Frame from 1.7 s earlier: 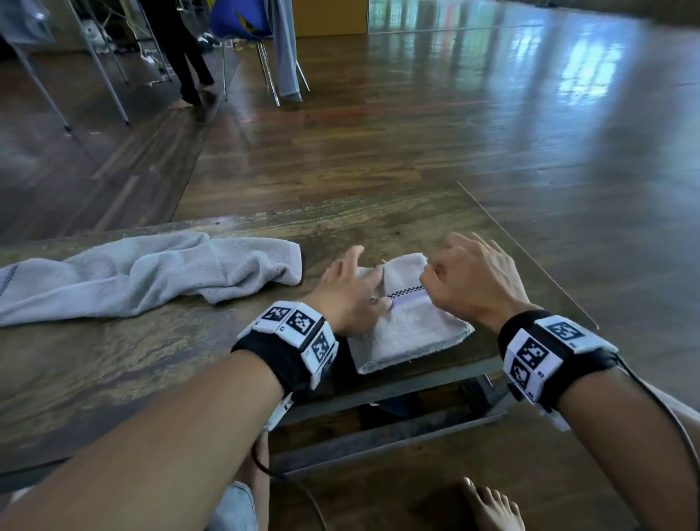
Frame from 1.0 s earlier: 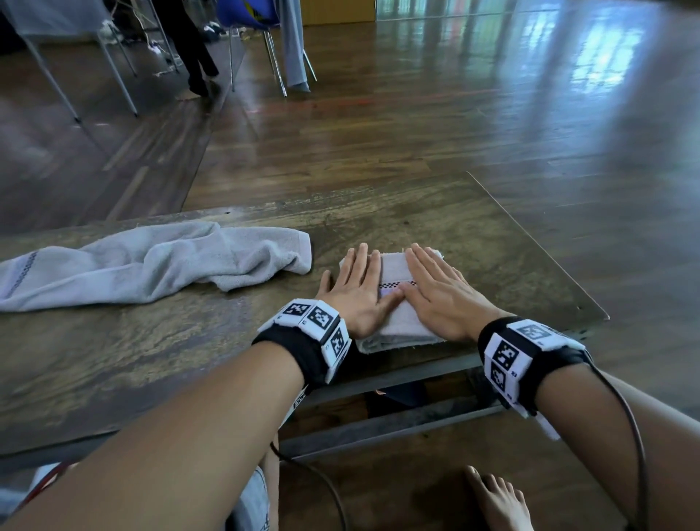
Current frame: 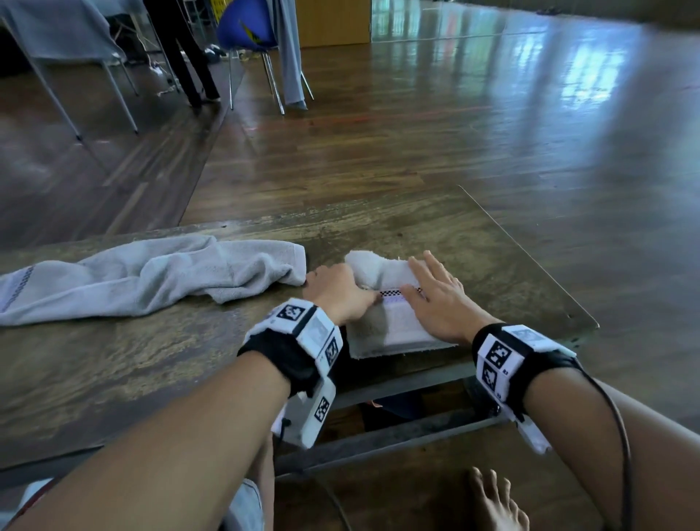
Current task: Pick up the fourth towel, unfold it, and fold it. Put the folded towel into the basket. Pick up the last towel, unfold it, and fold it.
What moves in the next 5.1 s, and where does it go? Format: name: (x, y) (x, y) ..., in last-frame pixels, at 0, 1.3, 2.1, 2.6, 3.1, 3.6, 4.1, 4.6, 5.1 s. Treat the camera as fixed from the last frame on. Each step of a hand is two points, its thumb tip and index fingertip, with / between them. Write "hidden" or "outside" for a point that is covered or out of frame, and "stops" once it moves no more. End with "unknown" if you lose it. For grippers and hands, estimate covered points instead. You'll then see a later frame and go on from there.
white towel with checkered stripe: (394, 305) outside outside outside outside outside hidden hidden hidden
white towel with checkered stripe: (151, 277) (151, 277) (151, 277) (151, 277) (151, 277) (136, 278) (218, 261) (324, 244) (336, 254)
left hand: (382, 290)/(350, 287) outside outside outside outside (85, 317)/(91, 295) (168, 227)/(174, 226) (247, 244)/(244, 253) (315, 209)/(321, 216)
right hand: (405, 284)/(412, 258) outside outside outside outside (142, 280)/(167, 284) (176, 283)/(194, 229) (365, 199)/(367, 175) (311, 299)/(336, 233)

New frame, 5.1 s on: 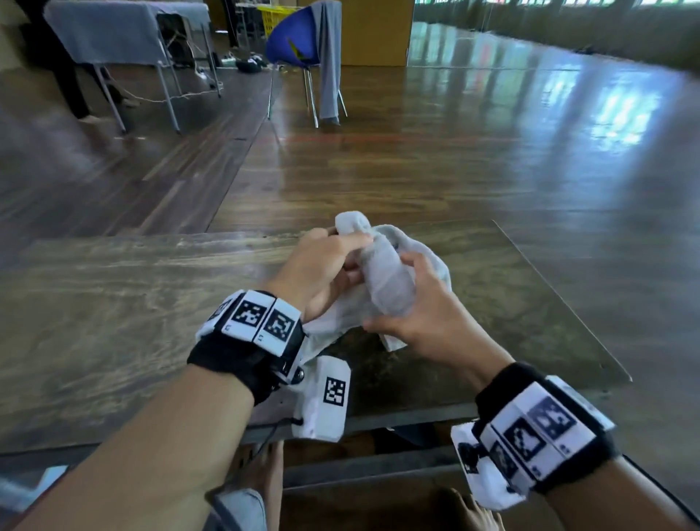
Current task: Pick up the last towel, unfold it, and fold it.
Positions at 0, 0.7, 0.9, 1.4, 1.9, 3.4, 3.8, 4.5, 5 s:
white towel with checkered stripe: (377, 279) (400, 294) (395, 300) (402, 312) (395, 252) (396, 381) (361, 188) (344, 219) (362, 247)
left hand: (370, 239)/(372, 243) (399, 219)/(385, 261) (384, 226)/(375, 264) (370, 241)/(382, 244) (303, 194)/(316, 184) (375, 317)/(357, 322) (266, 164)/(273, 160) (279, 199)/(285, 208) (289, 257)/(287, 266)
right hand: (358, 323)/(385, 262) (412, 256)/(413, 251) (422, 259)/(422, 258) (401, 258)/(404, 265) (494, 219)/(481, 219) (405, 320)/(402, 328) (435, 166)/(430, 158) (420, 197)/(423, 190) (448, 261)/(442, 258)

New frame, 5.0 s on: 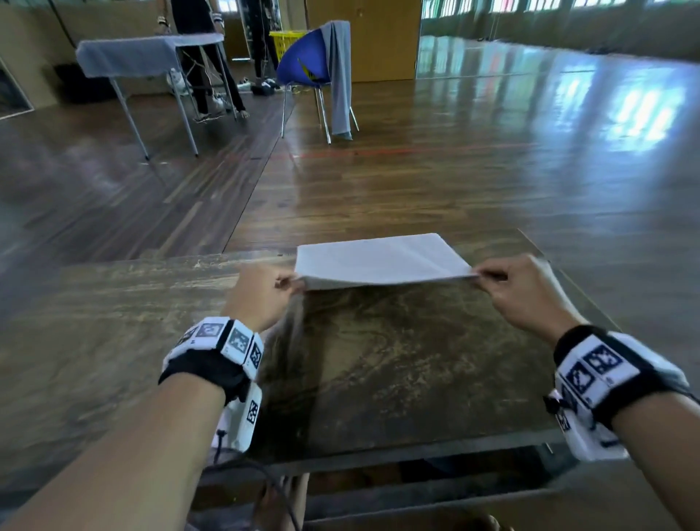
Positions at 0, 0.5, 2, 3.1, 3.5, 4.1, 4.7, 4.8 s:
white towel with checkered stripe: (380, 262) (381, 283) (384, 358) (389, 377) (388, 352) (397, 353) (394, 364) (392, 363)
left hand: (305, 276)/(302, 285) (285, 308)/(286, 311) (297, 352)/(273, 362) (286, 295)/(283, 309) (308, 296)/(307, 283) (413, 298)/(409, 267) (408, 312)/(405, 310) (406, 312)/(409, 315)
right hand: (472, 275)/(466, 272) (497, 317)/(488, 322) (468, 343)/(476, 357) (483, 291)/(503, 307) (451, 308)/(452, 273) (436, 307)/(426, 293) (433, 289)/(423, 281) (439, 280)/(433, 261)

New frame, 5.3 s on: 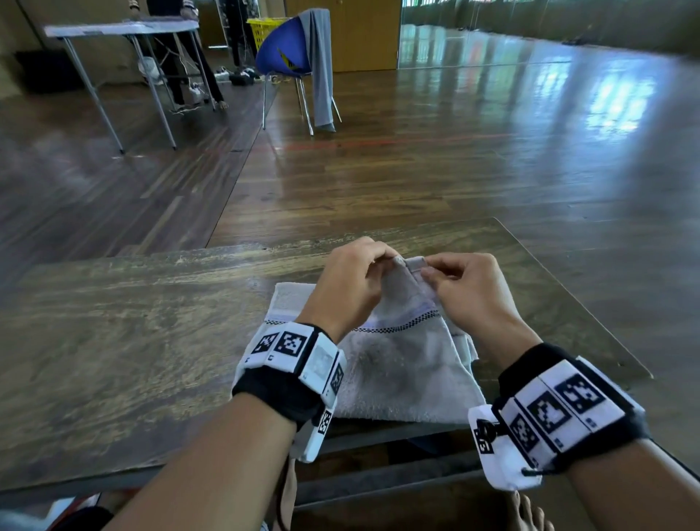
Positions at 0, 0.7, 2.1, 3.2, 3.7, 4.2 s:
white towel with checkered stripe: (383, 350) (389, 355) (392, 350) (387, 349) (388, 350) (390, 334)
left hand: (388, 261)/(401, 264) (407, 261)/(409, 264) (388, 300)/(371, 313) (309, 278)/(309, 273) (300, 266)/(306, 266) (305, 244)/(301, 256)
right hand: (420, 270)/(411, 273) (415, 265)/(410, 271) (441, 254)/(441, 274) (494, 275)/(490, 280) (502, 278)/(492, 279) (494, 262)/(490, 256)

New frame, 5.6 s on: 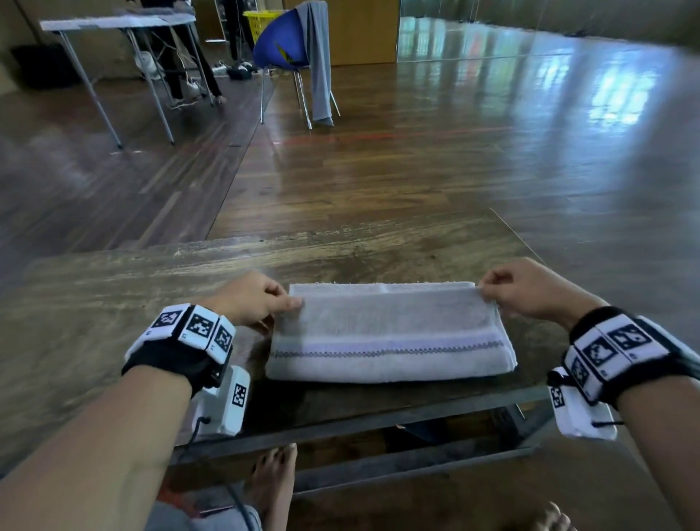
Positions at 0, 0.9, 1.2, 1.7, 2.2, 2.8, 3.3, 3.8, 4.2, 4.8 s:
white towel with checkered stripe: (390, 332) (390, 295) (393, 217) (382, 285) (382, 284) (382, 286) (387, 322) (385, 326) (384, 326) (384, 332)
left hand: (301, 305)/(289, 316) (306, 256)/(302, 248) (290, 223)/(289, 211) (307, 302)/(279, 313) (294, 297)/(273, 305) (356, 307)/(344, 305) (392, 345)/(384, 296) (379, 356)/(356, 289) (361, 360)/(335, 287) (336, 311)/(312, 315)
right hand: (479, 292)/(483, 303) (484, 255)/(475, 254) (498, 231)/(493, 223) (472, 299)/(490, 316) (488, 292)/(503, 307) (426, 306)/(425, 306) (380, 357)/(378, 308) (395, 359)/(410, 291) (407, 356)/(430, 287) (388, 344)/(394, 296)

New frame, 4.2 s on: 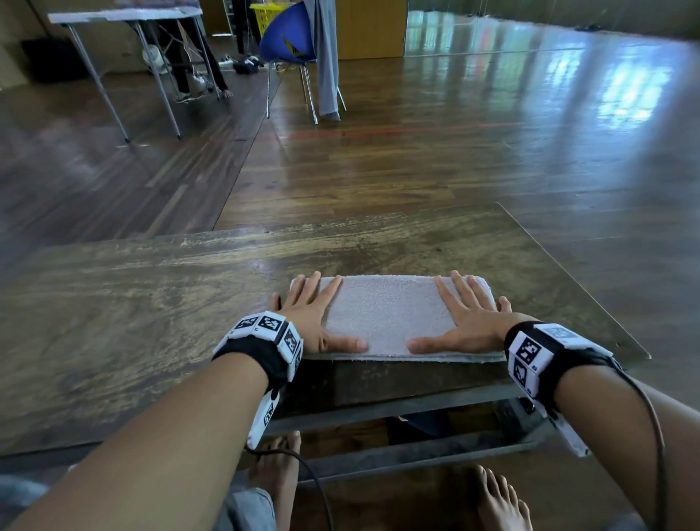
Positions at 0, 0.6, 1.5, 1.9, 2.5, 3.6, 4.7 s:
white towel with checkered stripe: (388, 316) (388, 323) (418, 293) (414, 277) (400, 313) (404, 323) (402, 319)
left hand: (365, 349)/(339, 278) (341, 301)/(317, 305) (380, 289)/(377, 288) (378, 250)/(368, 268) (372, 271)/(354, 284) (389, 284)/(385, 285) (387, 297)/(357, 301)
right hand: (411, 346)/(434, 279) (392, 334)/(398, 288) (445, 319)/(414, 287) (421, 333)/(415, 295) (440, 289)/(442, 298) (443, 277)/(453, 289) (404, 317)/(427, 273)

